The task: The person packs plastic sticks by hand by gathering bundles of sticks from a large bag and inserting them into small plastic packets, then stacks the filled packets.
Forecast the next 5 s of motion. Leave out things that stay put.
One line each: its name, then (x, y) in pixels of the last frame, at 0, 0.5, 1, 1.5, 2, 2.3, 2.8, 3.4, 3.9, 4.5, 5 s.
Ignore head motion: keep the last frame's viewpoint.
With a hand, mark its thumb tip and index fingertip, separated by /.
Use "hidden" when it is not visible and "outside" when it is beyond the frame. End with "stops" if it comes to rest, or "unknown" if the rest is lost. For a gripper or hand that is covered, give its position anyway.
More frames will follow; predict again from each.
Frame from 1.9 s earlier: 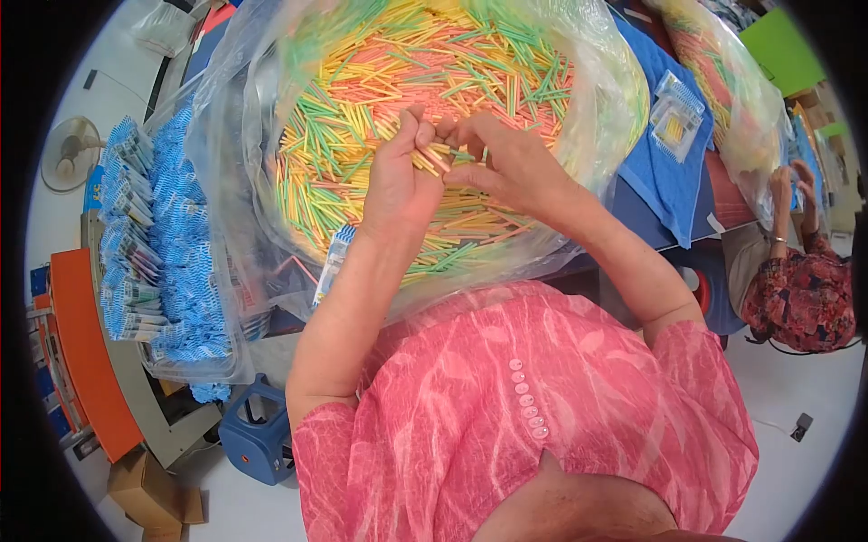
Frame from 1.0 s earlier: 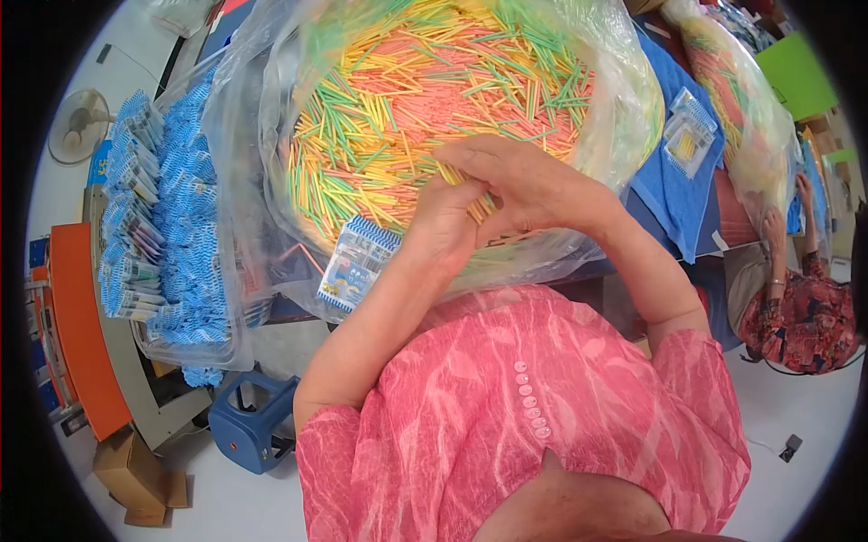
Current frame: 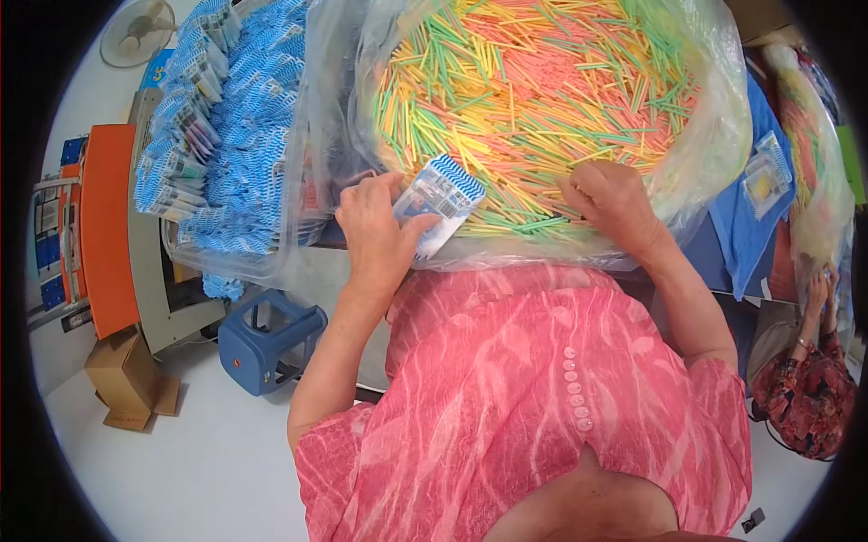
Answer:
bundle of yellow sticks: (580, 192) (588, 189) (626, 159) (553, 169) (580, 148) (584, 141) (600, 142) (600, 154) (662, 204) (732, 194) (770, 189)
blue-striped plastic packet: (437, 203) (439, 204) (533, 176) (458, 194) (515, 197) (544, 190) (554, 192) (566, 183) (648, 194) (787, 164) (787, 164)
left hand: (415, 211)/(399, 180) (409, 196)/(400, 182) (488, 172)/(492, 164) (418, 184)/(416, 169) (495, 186)/(500, 173) (506, 193)/(513, 183) (511, 190)/(516, 183) (519, 188)/(526, 177) (532, 198)/(526, 172) (477, 214)/(480, 158) (476, 211)/(475, 156)
right hand: (568, 184)/(585, 190) (564, 179)/(586, 184) (567, 122)/(594, 142) (512, 143)/(540, 153) (520, 113)/(547, 132) (526, 107)/(551, 120) (536, 108)/(562, 124) (535, 132)/(556, 130) (625, 181)/(632, 159) (716, 133)/(719, 127) (530, 64)/(543, 63)

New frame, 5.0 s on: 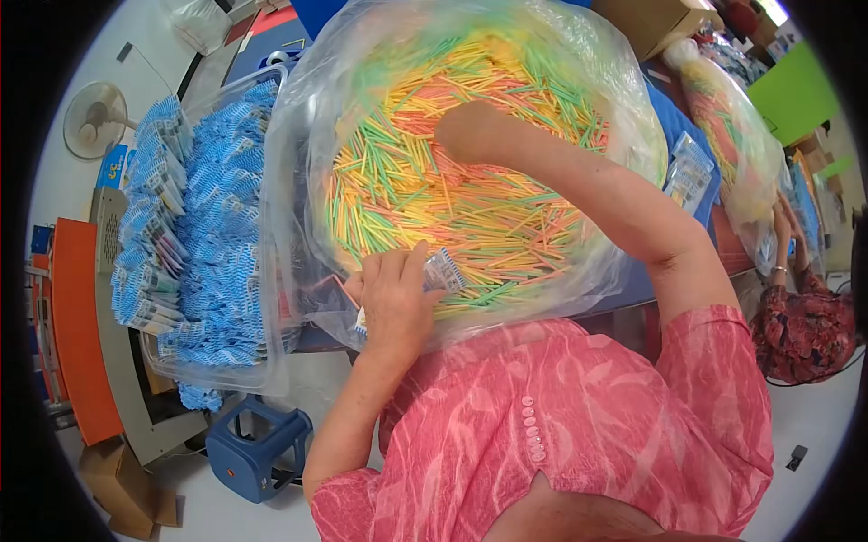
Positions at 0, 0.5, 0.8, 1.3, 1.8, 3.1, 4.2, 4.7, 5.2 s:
blue-striped plastic packet: (434, 275) (435, 246) (490, 212) (512, 240) (465, 266) (503, 251) (536, 253) (531, 257) (522, 244)
bundle of pink sticks: hidden (458, 147) (475, 181) (489, 187) (502, 218) (504, 229) (565, 237) (549, 264) (545, 257)
left hand: (435, 295)/(425, 248) (436, 254)/(428, 246) (480, 212)/(474, 205) (499, 239)/(506, 219) (457, 255)/(466, 244) (491, 246)/(500, 239) (520, 254)/(525, 248) (511, 252)/(517, 247) (499, 245)/(503, 250)
right hand: (455, 150)/(466, 146) (477, 142)/(485, 141) (498, 177)/(499, 172) (457, 203)/(457, 194) (491, 220)/(510, 223) (503, 237)/(491, 212) (549, 184)/(500, 174) (528, 229)/(511, 200) (530, 220)/(512, 187)

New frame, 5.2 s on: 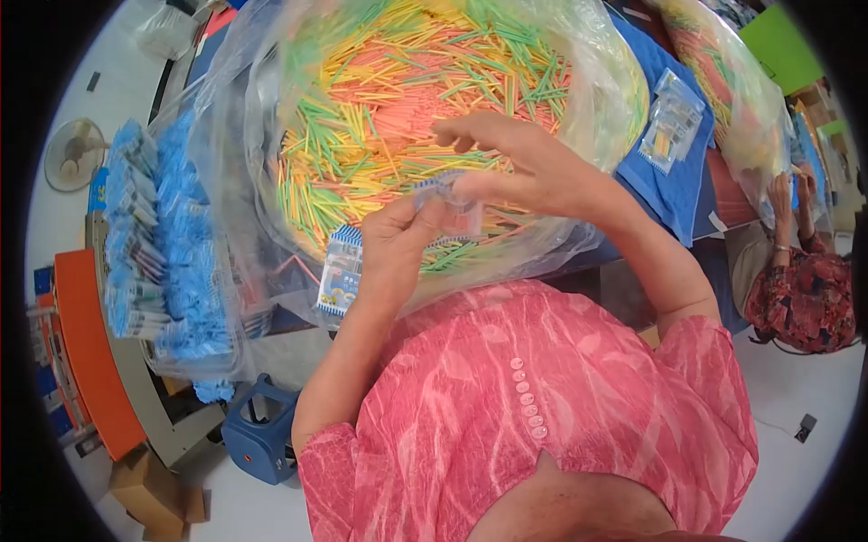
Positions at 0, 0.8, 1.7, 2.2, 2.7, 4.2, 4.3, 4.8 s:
blue-striped plastic packet: (450, 206) (677, 98) (671, 124) stops
bundle of pink sticks: (461, 220) hidden hidden hidden (655, 149) stops
blue-striped plastic packet: (342, 270) (342, 270) (342, 270) (342, 270) (342, 270) (357, 266) (359, 263) (383, 241)
bundle of pink sticks: hidden hidden (418, 105) (433, 165) (424, 212) (433, 262) (433, 257) (425, 201)
left hand: (436, 208)/(445, 212) (353, 266)/(322, 245) (332, 251)/(301, 227) (426, 187)/(418, 172) (432, 267)/(400, 231) (355, 255)/(361, 251) (357, 254)/(364, 250) (382, 250)/(383, 240)
right hand: (451, 178)/(436, 143) (626, 104)/(629, 93) (424, 101)/(431, 96) (426, 181)/(431, 165) (389, 226)/(420, 214) (385, 263)/(420, 243) (388, 259)/(420, 239) (372, 180)/(422, 176)

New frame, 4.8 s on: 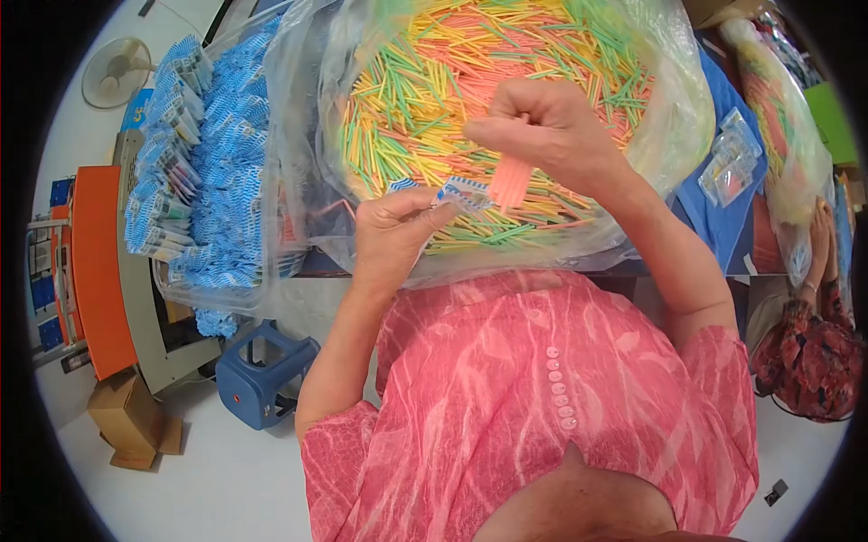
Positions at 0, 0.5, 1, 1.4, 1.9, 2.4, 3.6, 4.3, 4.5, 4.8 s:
blue-striped plastic packet: (462, 198) (485, 198) (698, 180) (725, 168) stops
bundle of pink sticks: (513, 169) (494, 179) (689, 188) (725, 182) stops
bundle of pink sticks: hidden hidden hidden hidden hidden (491, 73) (456, 110) (478, 140) stops
left hand: (451, 208)/(455, 198) (473, 201)/(483, 191) (404, 225)/(397, 204) (401, 239)/(379, 206) (412, 211)/(396, 184) (476, 99)/(473, 57) (476, 97)/(496, 111) (487, 111)/(511, 115) (499, 113)/(516, 104) (502, 123)/(514, 115)
right hand: (473, 133)/(521, 143) (469, 171)/(494, 164) (718, 178)/(717, 166) (661, 106)/(664, 100) (488, 78)/(495, 81) (521, 74)/(527, 72) (530, 104)/(553, 108) (506, 130)/(489, 82) (503, 180)/(454, 94) (504, 200)/(466, 125)

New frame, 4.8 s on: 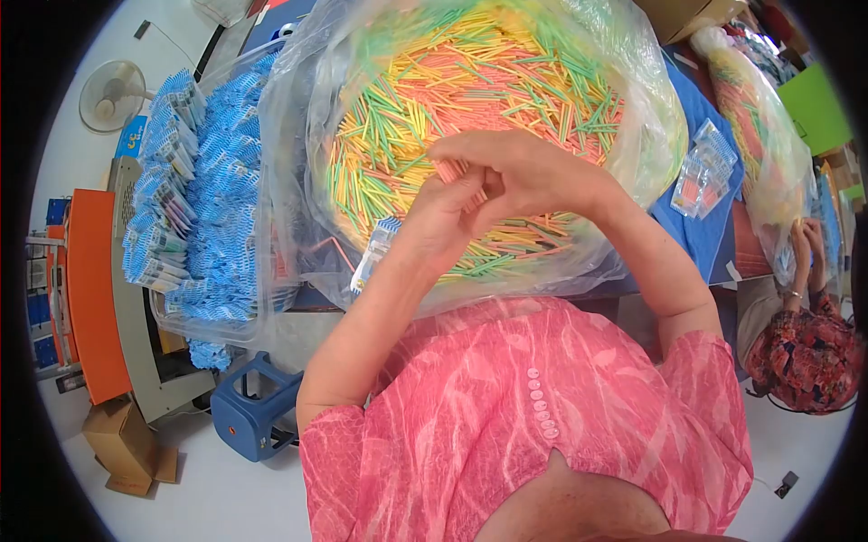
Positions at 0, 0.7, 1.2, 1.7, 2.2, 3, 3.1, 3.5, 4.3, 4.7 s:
blue-striped plastic packet: (376, 255) (376, 255) (376, 255) (376, 255) (376, 255) (391, 260) (388, 260) (393, 264) (469, 239) (483, 232)
bundle of pink sticks: (458, 180) (472, 215) (466, 231) (458, 239) (456, 235) (485, 244) (484, 245) (479, 256) (494, 216) (482, 211)
left hand: (475, 162)/(487, 152) (494, 234)/(492, 232) (486, 233)/(493, 245) (469, 233)/(478, 231) (474, 233)/(483, 229) (389, 270)/(359, 246) (389, 267)/(361, 248) (375, 257)/(361, 254) (458, 243)/(462, 233) (467, 231)/(476, 228)
right hand: (480, 234)/(443, 165) (454, 211)/(471, 205) (490, 229)/(488, 220) (512, 215)/(520, 218) (511, 210)/(517, 208) (470, 226)/(495, 230) (469, 228)/(495, 233) (457, 238)/(488, 234) (460, 181)/(496, 191) (469, 198)/(489, 198)

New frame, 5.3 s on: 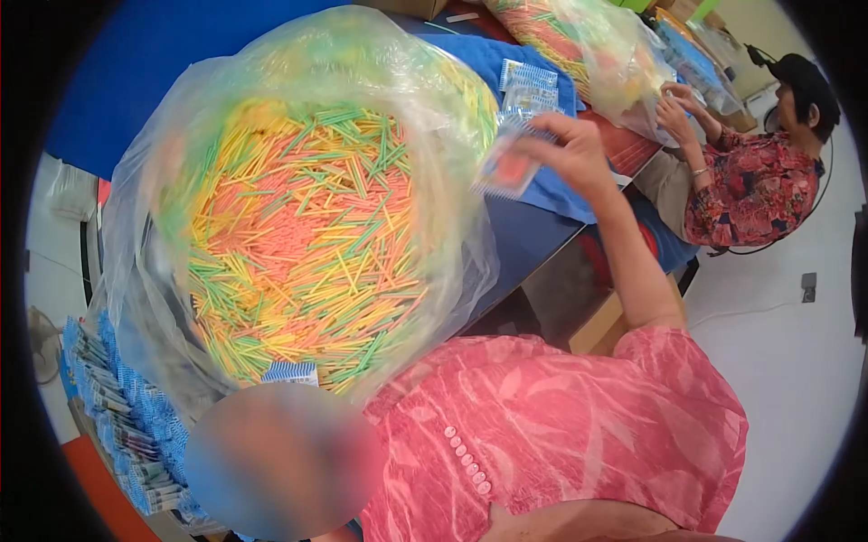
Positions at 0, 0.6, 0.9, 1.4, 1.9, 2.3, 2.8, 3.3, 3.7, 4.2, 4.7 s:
blue-striped plastic packet: (511, 163) (401, 169) stops
bundle of pink sticks: (511, 168) (513, 150) stops
blue-striped plastic packet: (290, 375) (314, 386) (318, 382) (334, 333) (344, 250) (334, 276) (337, 264) (342, 250) (331, 248) (371, 287) (336, 287)
bundle of pink sticks: hidden hidden hidden (272, 223) (269, 246) (239, 267) (242, 269) (252, 248) (252, 226) (277, 247) (345, 258)
left hand: (283, 402)/(260, 391) (281, 407)/(262, 406) (264, 408)/(255, 411) (276, 367)/(268, 366) (294, 266)/(295, 257) (276, 281)/(284, 275) (271, 284)/(276, 273) (287, 275)/(287, 265) (269, 257)/(270, 250) (316, 291)/(316, 284) (291, 314)/(299, 306)
right hand: (522, 148)/(518, 137) (336, 206)/(335, 194) (276, 224)/(283, 219) (282, 212)/(288, 208) (288, 233)/(277, 231) (282, 291)/(210, 269) (276, 292)/(227, 276) (224, 244)/(245, 232) (224, 215)/(247, 204) (259, 280)/(266, 256) (317, 258)/(342, 248)

